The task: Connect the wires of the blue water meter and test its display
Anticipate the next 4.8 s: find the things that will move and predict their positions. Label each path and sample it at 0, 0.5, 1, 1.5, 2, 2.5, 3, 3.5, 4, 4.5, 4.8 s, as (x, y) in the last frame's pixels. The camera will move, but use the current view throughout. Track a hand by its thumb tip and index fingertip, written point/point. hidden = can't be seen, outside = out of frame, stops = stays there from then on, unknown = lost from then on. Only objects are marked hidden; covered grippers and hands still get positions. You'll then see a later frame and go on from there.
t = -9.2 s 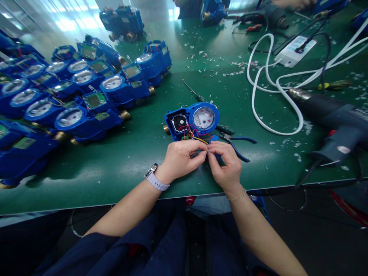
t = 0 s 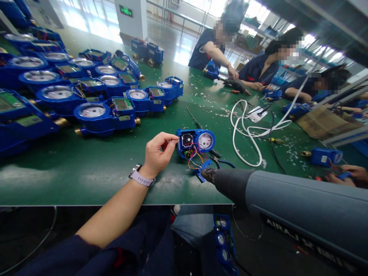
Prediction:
grey and black heat gun: hidden hidden outside (326, 179) (286, 151) stops
left hand: (175, 141)/(178, 141) (175, 140)/(179, 141) (186, 153)/(190, 152) (194, 165)/(200, 161) (198, 164)/(200, 165) (197, 165)/(198, 168) (199, 165)/(197, 170) (195, 165)/(195, 165) (196, 161)/(195, 165) stops

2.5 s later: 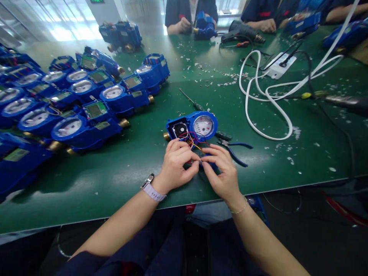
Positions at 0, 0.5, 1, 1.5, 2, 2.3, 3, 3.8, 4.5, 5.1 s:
left hand: (197, 160)/(199, 162) (198, 159)/(198, 165) (193, 161)/(193, 161) (193, 156)/(193, 161) (190, 155)/(192, 158) (191, 156)/(192, 158) (193, 157)/(192, 160) stops
right hand: (205, 161)/(201, 161) (204, 161)/(200, 162) (198, 161)/(196, 162) (222, 152)/(216, 162) (209, 158)/(207, 163) (197, 161)/(193, 161) (199, 160)/(199, 163) (203, 160)/(199, 159) (202, 159)/(200, 160) (205, 158)/(203, 160)

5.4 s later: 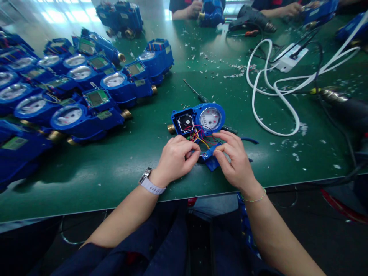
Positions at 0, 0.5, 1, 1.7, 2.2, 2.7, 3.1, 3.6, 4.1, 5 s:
right hand: (216, 150)/(213, 155) (212, 151)/(208, 156) (219, 152)/(219, 159) (207, 152)/(204, 156) (211, 153)/(205, 156) (208, 153)/(205, 155) (208, 150)/(207, 152) (208, 154)/(205, 154) (207, 154)/(205, 156) (208, 154)/(204, 157)

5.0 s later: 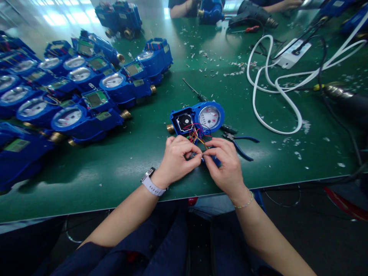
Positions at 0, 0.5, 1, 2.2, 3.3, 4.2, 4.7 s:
small blue meter module with colored wires: (210, 158) (211, 158) (211, 159) (214, 156) (217, 144) stops
left hand: (198, 153)/(200, 157) (196, 154)/(198, 157) (195, 150)/(198, 153) (199, 148)/(200, 147) (209, 145)/(209, 145) (207, 146)/(207, 150) (206, 148)/(205, 148)
right hand: (207, 153)/(203, 157) (206, 155)/(205, 158) (212, 155)/(210, 159) (207, 152)/(207, 158) (216, 147)/(213, 150) (213, 149)/(212, 155) (214, 149)/(212, 154)

